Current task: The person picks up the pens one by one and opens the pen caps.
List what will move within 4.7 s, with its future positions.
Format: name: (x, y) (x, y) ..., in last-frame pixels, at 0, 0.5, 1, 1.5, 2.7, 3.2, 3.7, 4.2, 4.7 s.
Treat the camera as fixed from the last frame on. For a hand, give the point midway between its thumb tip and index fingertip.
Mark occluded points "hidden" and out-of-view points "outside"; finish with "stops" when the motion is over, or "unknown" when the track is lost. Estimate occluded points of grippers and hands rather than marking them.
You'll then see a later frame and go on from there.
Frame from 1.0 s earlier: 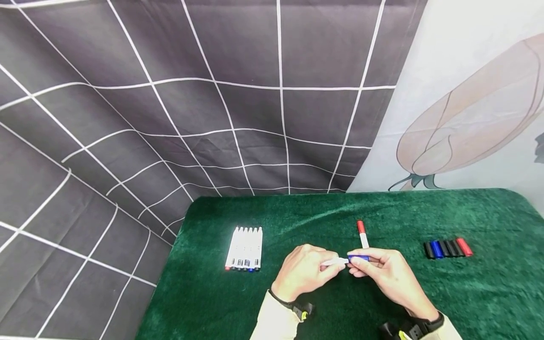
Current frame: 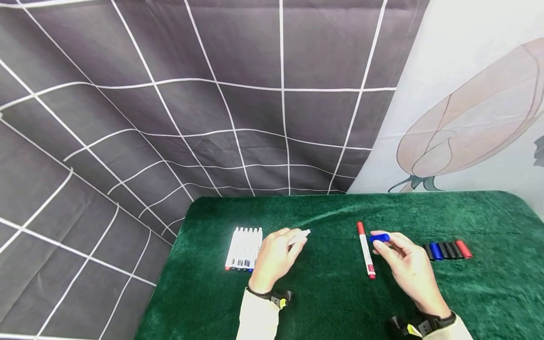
white marker with blue end: (296, 239) (283, 234) (259, 229) (239, 230) (227, 240) (230, 241) (231, 240) (228, 249) (228, 249)
blue marker cap: (379, 238) (391, 236) (417, 234) (444, 230) (472, 243) (470, 246) stops
left hand: (309, 239) (291, 232) (263, 227) (240, 229) (228, 243) (229, 244) (228, 244) (231, 238) (280, 225)
right hand: (379, 240) (390, 237) (417, 229) (449, 230) (492, 248) (487, 249) (488, 252) (487, 247) (466, 240)

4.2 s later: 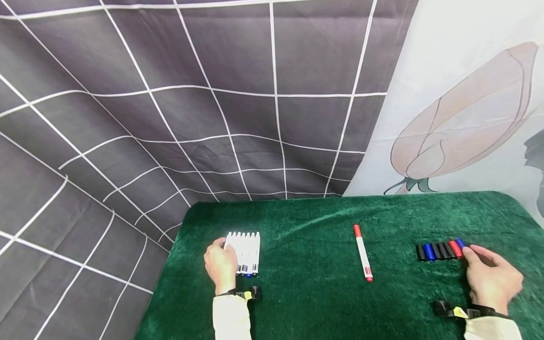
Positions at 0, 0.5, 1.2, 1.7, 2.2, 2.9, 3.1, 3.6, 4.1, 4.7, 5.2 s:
white marker with red end: (364, 259) (364, 259) (363, 255) (358, 256) (346, 256) (340, 253) (340, 249) (339, 249) (340, 257) (341, 259) (337, 262)
red marker cap: (357, 230) (357, 230) (357, 230) (352, 231) (358, 238) (366, 244) (368, 243) (366, 249) (354, 257) (352, 259) (348, 261)
left hand: (228, 243) (277, 229) (374, 283) (371, 284) (344, 271) (333, 257) (332, 254) (329, 250) (346, 256) (351, 261) (347, 266)
right hand: (482, 247) (461, 240) (437, 236) (430, 236) (430, 236) (398, 237) (389, 237) (368, 245) (357, 255) (354, 257) (352, 260)

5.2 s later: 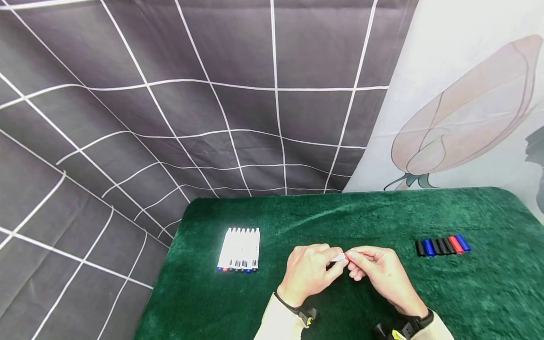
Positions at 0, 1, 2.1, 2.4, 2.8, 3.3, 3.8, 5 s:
white marker with red end: (337, 258) (332, 260) (315, 255) (314, 254) (310, 249) (299, 243) (282, 232) (221, 235)
red marker cap: (348, 257) (345, 257) (350, 252) (355, 251) (357, 249) (361, 242) (372, 236) (388, 228)
left hand: (347, 262) (347, 265) (329, 259) (329, 258) (323, 255) (309, 248) (285, 236) (222, 236)
right hand: (352, 256) (349, 259) (351, 254) (355, 252) (359, 250) (365, 244) (375, 238) (393, 230)

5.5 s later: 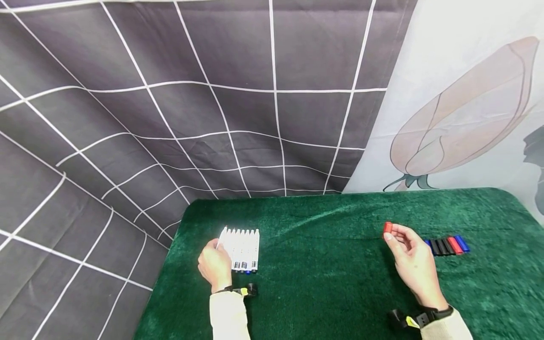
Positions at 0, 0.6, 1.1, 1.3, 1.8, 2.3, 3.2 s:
red marker cap: (388, 228) (393, 227) (396, 228) (402, 229) (437, 230) (464, 233) (465, 238)
right hand: (393, 231) (398, 231) (403, 231) (408, 232) (444, 233) (478, 235) (481, 241)

